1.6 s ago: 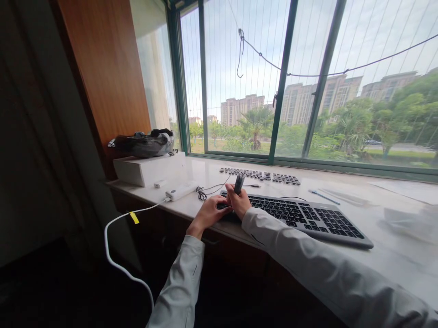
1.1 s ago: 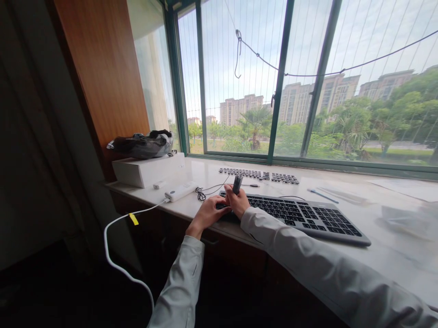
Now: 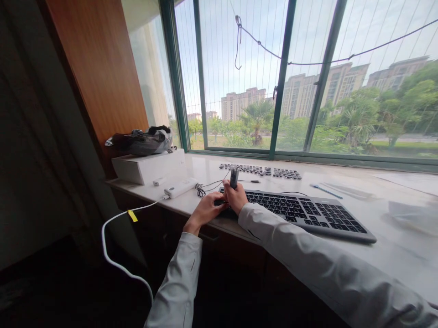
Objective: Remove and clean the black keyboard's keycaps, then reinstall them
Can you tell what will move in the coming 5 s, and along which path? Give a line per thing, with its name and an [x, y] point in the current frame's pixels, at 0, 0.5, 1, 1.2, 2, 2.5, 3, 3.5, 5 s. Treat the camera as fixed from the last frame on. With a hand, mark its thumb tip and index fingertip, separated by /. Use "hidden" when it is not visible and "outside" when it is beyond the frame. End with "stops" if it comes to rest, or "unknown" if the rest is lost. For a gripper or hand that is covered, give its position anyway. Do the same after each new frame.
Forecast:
dark grey keycap puller tool: [233, 179] [246, 178] [221, 195] [224, 191] [228, 195] [224, 188] [221, 192] [219, 192] [310, 172]
left hand: [231, 203]/[233, 202] [229, 201]/[228, 199] [217, 195]/[219, 190] [217, 195]/[219, 188] [219, 194]/[221, 191] [220, 193]/[221, 191] [214, 191]/[214, 189] [215, 193]/[218, 188] [216, 188]/[213, 190]
right hand: [223, 180]/[227, 192] [231, 174]/[237, 187] [221, 196]/[218, 192] [221, 193]/[221, 191] [221, 191]/[228, 199] [224, 192]/[222, 190] [228, 195]/[218, 187] [226, 195]/[220, 188] [294, 167]/[292, 173]

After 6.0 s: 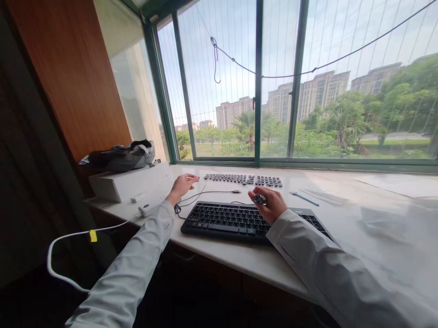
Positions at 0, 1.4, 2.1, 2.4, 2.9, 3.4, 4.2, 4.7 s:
dark grey keycap puller tool: [260, 199] [244, 217] [243, 213] [243, 208] [241, 206] [251, 201] [230, 179] [211, 190]
left hand: [199, 177]/[197, 178] [209, 180]/[209, 179] [209, 168]/[208, 167] [208, 165]/[207, 165] [195, 180]/[194, 180] [196, 202]/[198, 205] [189, 204]/[196, 212] [191, 207]/[196, 215]
right hand: [248, 194]/[253, 201] [240, 207]/[246, 212] [240, 201]/[245, 204] [244, 198]/[247, 202] [246, 202]/[244, 202] [254, 204]/[248, 200] [215, 178]/[223, 190] [197, 187]/[204, 198]

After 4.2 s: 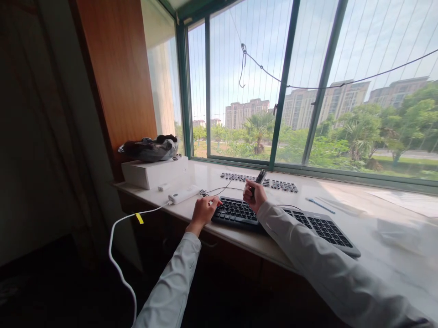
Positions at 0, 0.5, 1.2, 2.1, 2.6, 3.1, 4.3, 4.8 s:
dark grey keycap puller tool: [259, 179] [239, 187] [238, 189] [235, 189] [227, 188] [226, 189] [238, 182] [260, 185]
left hand: [219, 197]/[222, 205] [219, 201]/[222, 208] [220, 199]/[218, 209] [221, 200]/[221, 208] [219, 212]/[221, 210] [222, 212]/[221, 211] stops
right hand: [245, 177]/[251, 189] [227, 183]/[231, 193] [226, 186]/[231, 195] [224, 185]/[229, 195] [218, 185]/[221, 197] [216, 188]/[221, 200] [226, 179]/[230, 194] [247, 183]/[257, 196]

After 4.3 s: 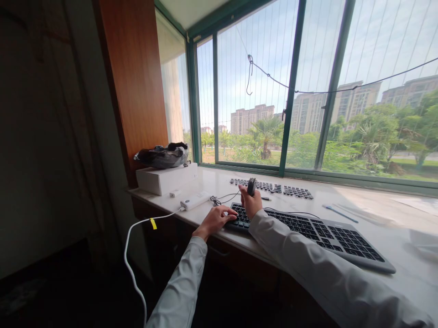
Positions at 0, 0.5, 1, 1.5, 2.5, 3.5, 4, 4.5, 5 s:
dark grey keycap puller tool: [251, 188] [275, 191] [284, 208] [259, 237] [236, 219] [241, 211] [240, 212] [235, 217] [248, 202]
left hand: [236, 217]/[237, 215] [236, 218]/[237, 215] [237, 217]/[238, 216] [237, 215]/[239, 214] [233, 210]/[232, 211] [234, 215]/[231, 225] [235, 217]/[232, 226] [234, 218]/[229, 227] [234, 213]/[238, 215]
right hand: [239, 185]/[243, 200] [261, 189]/[272, 203] [272, 206]/[279, 217] [254, 227]/[262, 231] [248, 220]/[238, 214] [239, 214]/[242, 216] [241, 215]/[241, 215] [246, 218]/[240, 213] [253, 206]/[249, 202]

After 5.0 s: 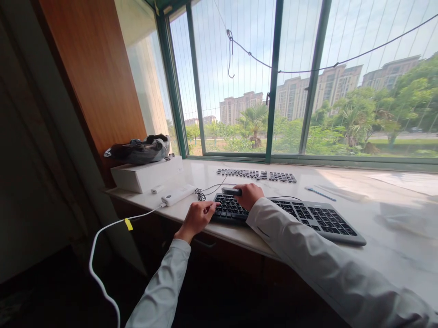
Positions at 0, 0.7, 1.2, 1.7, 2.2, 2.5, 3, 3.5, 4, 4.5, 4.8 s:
dark grey keycap puller tool: [232, 191] [230, 195] [229, 195] [230, 195] [228, 195] [228, 195] [228, 195] [228, 195] [228, 196] [225, 206] [226, 206]
left hand: [216, 205]/[221, 205] [216, 205]/[221, 208] [217, 206]/[221, 210] [215, 209]/[220, 211] [215, 210]/[221, 210] [215, 210]/[221, 210] [214, 210]/[221, 210] [212, 207]/[219, 206] [212, 206]/[215, 210] [216, 196]/[218, 193] [216, 200]/[216, 196]
right hand: [236, 195]/[233, 191] [234, 198]/[230, 194] [234, 199]/[229, 194] [234, 198]/[230, 193] [233, 198]/[229, 194] [233, 198]/[228, 194] [233, 198]/[229, 194] [233, 198]/[229, 194] [233, 199]/[229, 194] [233, 203]/[222, 199] [229, 200]/[221, 197]

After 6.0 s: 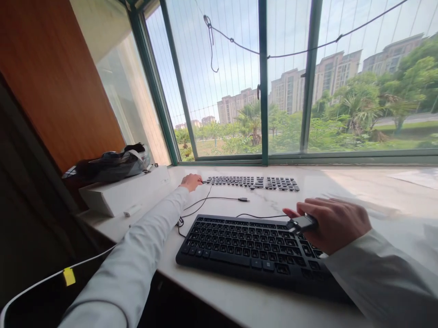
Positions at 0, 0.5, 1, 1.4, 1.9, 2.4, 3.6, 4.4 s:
dark grey keycap puller tool: [303, 223] [280, 235] [278, 234] [290, 213] [318, 189] [335, 193] [390, 210] [308, 230]
left hand: [204, 184]/[203, 183] [207, 184]/[207, 183] [206, 184]/[206, 182] [204, 178]/[204, 178] [199, 173]/[200, 173] [185, 238]/[190, 233] [275, 275]/[274, 257] [267, 267]/[271, 263]
right hand: [286, 210]/[305, 222] [277, 219]/[289, 229] [280, 217]/[288, 228] [290, 209]/[292, 210] [301, 187]/[303, 200] [306, 184]/[313, 203] [344, 189]/[361, 217] [287, 208]/[293, 234]

